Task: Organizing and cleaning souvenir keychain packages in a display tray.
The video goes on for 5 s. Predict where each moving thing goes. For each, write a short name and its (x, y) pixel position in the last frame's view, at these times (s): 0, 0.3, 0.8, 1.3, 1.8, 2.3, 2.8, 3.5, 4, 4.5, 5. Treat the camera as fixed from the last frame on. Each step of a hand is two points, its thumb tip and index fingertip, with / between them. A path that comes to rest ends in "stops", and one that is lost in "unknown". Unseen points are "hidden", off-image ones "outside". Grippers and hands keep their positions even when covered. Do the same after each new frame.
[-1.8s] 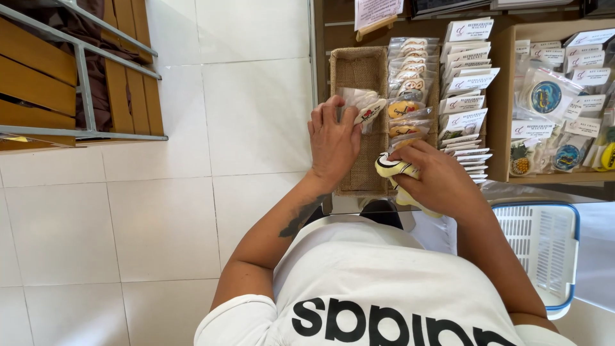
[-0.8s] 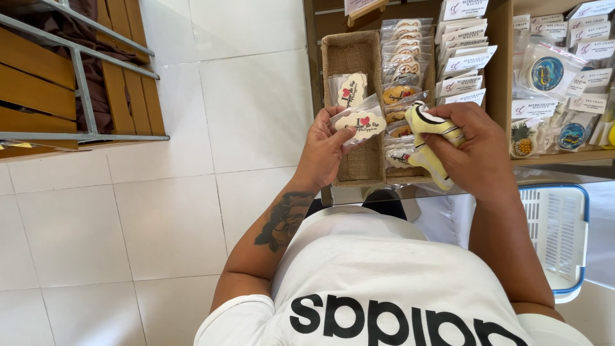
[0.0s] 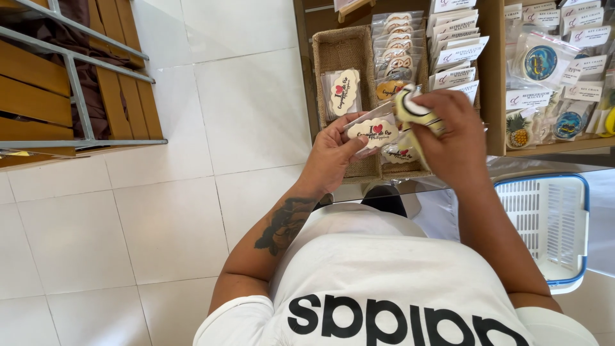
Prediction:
yellow cloth with black stripes: (415, 117) (386, 139) (426, 131) (453, 139) (446, 146) (438, 158) (435, 158) (403, 161) (405, 157) (385, 139) (422, 123)
bagged white I-heart souvenir: (375, 133) (367, 127) (381, 127) (410, 153) (408, 147) (406, 148) (399, 147) hidden hidden hidden hidden
bagged white I-heart souvenir: (343, 92) (343, 92) (343, 92) (343, 92) (343, 92) (343, 92) (343, 92) (342, 94) (346, 97) (375, 108) (379, 119)
left hand: (368, 137)/(368, 113) (373, 141)/(372, 115) (371, 134)/(371, 111) (395, 159)/(407, 150) (400, 165)/(408, 156) (397, 161)/(399, 154) (387, 144)/(390, 133) (338, 114)/(340, 101) (335, 119)/(340, 97) (367, 137)/(350, 94) (363, 131)/(345, 86)
right hand: (413, 125)/(414, 103) (388, 144)/(384, 124) (422, 138)/(421, 117) (451, 136)/(454, 112) (441, 145)/(441, 121) (437, 162)/(433, 138) (430, 160)/(427, 136) (399, 165)/(392, 145) (403, 163)/(398, 141) (376, 143)/(379, 123) (422, 127)/(420, 108)

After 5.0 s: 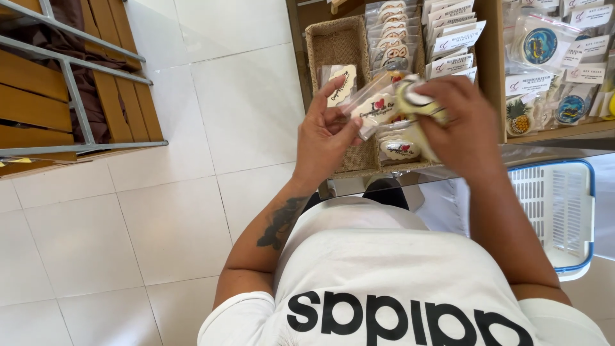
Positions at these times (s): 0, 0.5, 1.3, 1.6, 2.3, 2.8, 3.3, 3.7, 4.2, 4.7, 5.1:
yellow cloth with black stripes: (421, 111) (414, 169) (412, 168) (411, 166) (457, 127) (417, 142) (396, 147) (396, 147) (402, 151) (397, 159) (383, 135)
bagged white I-heart souvenir: (376, 108) (388, 104) (394, 111) (393, 117) (400, 115) stops
bagged white I-heart souvenir: (339, 83) (339, 83) (339, 83) (339, 83) (339, 83) (339, 83) (343, 82) (341, 81) (365, 95) (373, 107) (384, 97)
left hand: (361, 120)/(341, 76) (365, 113)/(353, 69) (377, 118)/(378, 74) (377, 124)/(383, 91) (387, 130)/(393, 120) (373, 123)/(376, 111) (336, 103)/(343, 88) (339, 101)/(342, 100) (342, 101)/(351, 96) (355, 119)/(326, 82) (363, 127)/(346, 88)
right hand: (421, 115)/(418, 95) (405, 167)/(398, 123) (398, 162)/(394, 133) (400, 161)/(393, 138) (457, 118)/(456, 94) (412, 135)/(409, 113) (391, 144)/(388, 122) (390, 144)/(386, 124) (394, 138)/(387, 93) (388, 161)/(382, 121) (383, 147)/(378, 117)

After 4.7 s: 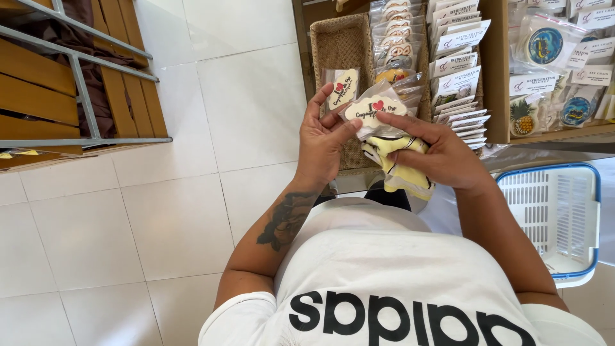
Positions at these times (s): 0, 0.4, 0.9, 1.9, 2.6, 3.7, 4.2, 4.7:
yellow cloth with black stripes: (400, 161) (386, 137) (454, 112) (438, 133) (400, 145) (401, 152) (385, 128) (410, 114)
bagged white I-heart souvenir: (376, 110) (387, 100) (404, 136) (399, 135) hidden hidden hidden hidden
bagged white I-heart souvenir: (342, 87) (342, 87) (342, 87) (342, 87) (341, 86) (376, 102) (378, 98) (380, 117)
left hand: (358, 121)/(330, 84) (366, 130)/(350, 90) (385, 145)/(394, 116) (380, 136)/(388, 117) (347, 108)/(349, 109) (361, 115)/(356, 95) (364, 127)/(364, 103) (375, 127)/(379, 106)
right hand: (390, 164)/(385, 124) (386, 149)/(381, 120) (453, 107)/(462, 85) (432, 127)/(435, 104) (393, 142)/(393, 122) (395, 146)/(390, 108) (386, 139)/(382, 109) (406, 120)/(407, 94)

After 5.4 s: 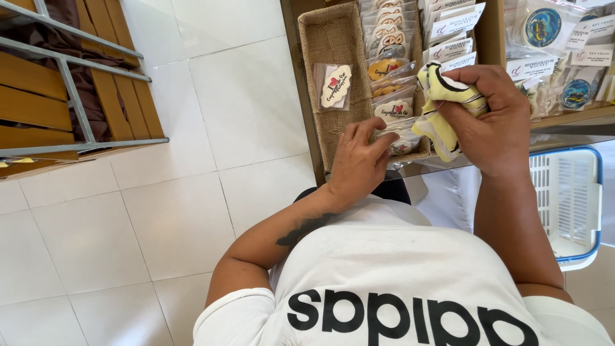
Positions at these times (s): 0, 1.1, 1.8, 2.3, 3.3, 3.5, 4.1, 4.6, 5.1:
yellow cloth with black stripes: (444, 106) (442, 106) (449, 106) (449, 107) (442, 110) (442, 119) (419, 152) (429, 154) (430, 129)
bagged white I-heart souvenir: (394, 110) (394, 110) (396, 107) (390, 105) (390, 105) (390, 105) (390, 105) (390, 105) (378, 110)
left hand: (386, 149)/(395, 136) (396, 139)/(388, 136) (386, 120)/(385, 116) (388, 137)/(386, 128) (387, 150)/(386, 146) (384, 125)/(381, 103) (381, 120)/(384, 117) (388, 119)/(387, 113) (363, 104)/(364, 93)
right hand: (438, 103)/(447, 79) (439, 103)/(446, 78) (445, 101)/(455, 77) (446, 104)/(453, 80) (440, 106)/(445, 84) (441, 114)/(442, 90) (422, 158)/(409, 141) (431, 158)/(412, 137) (429, 130)/(398, 112)

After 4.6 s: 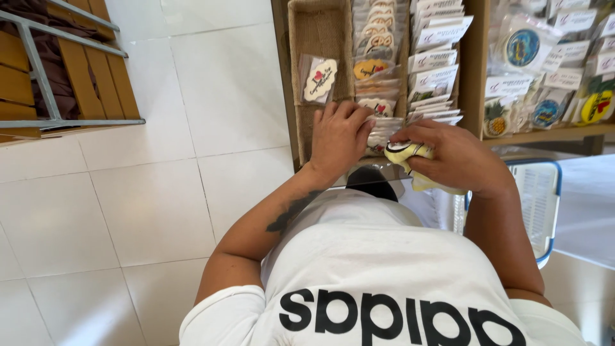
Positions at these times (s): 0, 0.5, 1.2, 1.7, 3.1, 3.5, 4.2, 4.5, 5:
yellow cloth with black stripes: (409, 160) (412, 135) (407, 139) (411, 143) (412, 151) (412, 151) (403, 168) stops
bagged white I-heart souvenir: (377, 108) (363, 112) (371, 104) (368, 102) stops
left hand: (372, 122)/(372, 116) (348, 104)/(350, 93) (357, 100)/(349, 100) (352, 122)/(347, 116) (354, 114)/(351, 115) (350, 128)/(348, 127) (355, 137)/(353, 133) (348, 130)/(346, 131) (351, 120)/(353, 112)
right hand: (410, 164)/(394, 141) (411, 136)/(383, 116) (401, 137)/(383, 114) (411, 145)/(390, 122) (412, 150)/(388, 132) (413, 151)/(394, 131) (409, 170)/(383, 154) stops

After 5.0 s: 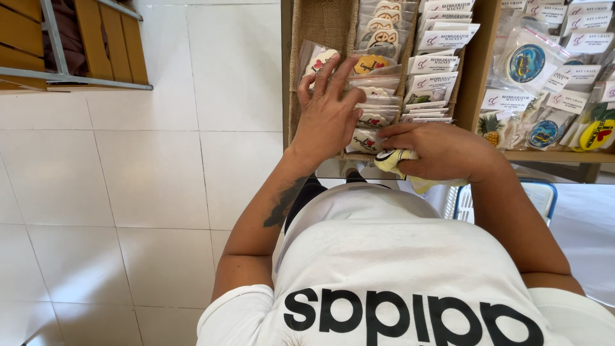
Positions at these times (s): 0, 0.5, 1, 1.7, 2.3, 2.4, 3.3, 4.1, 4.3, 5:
yellow cloth with black stripes: (400, 165) (401, 166) (400, 170) (398, 163) (393, 166) (392, 165) (398, 132) (438, 117) (459, 113) (459, 113)
bagged white I-heart souvenir: (366, 142) (369, 144) (367, 143) (368, 136) (366, 137) (365, 136) (367, 129) (373, 127) (370, 127) (359, 139)
left hand: (356, 110)/(358, 103) (353, 132)/(354, 133) (350, 132)/(353, 130) (356, 126)/(352, 125) (350, 131)/(355, 129) (353, 130)/(353, 128) (355, 124)/(354, 120) (354, 123)/(353, 123) (356, 126)/(354, 121) (356, 121)/(355, 117)
right hand: (406, 168)/(383, 148) (406, 168)/(383, 149) (408, 176)/(382, 161) (407, 168)/(381, 144) (406, 174)/(382, 148) (406, 173)/(381, 147) (391, 138)/(387, 111) (432, 113)/(439, 89) (395, 122)/(388, 120) (369, 142)/(368, 133)

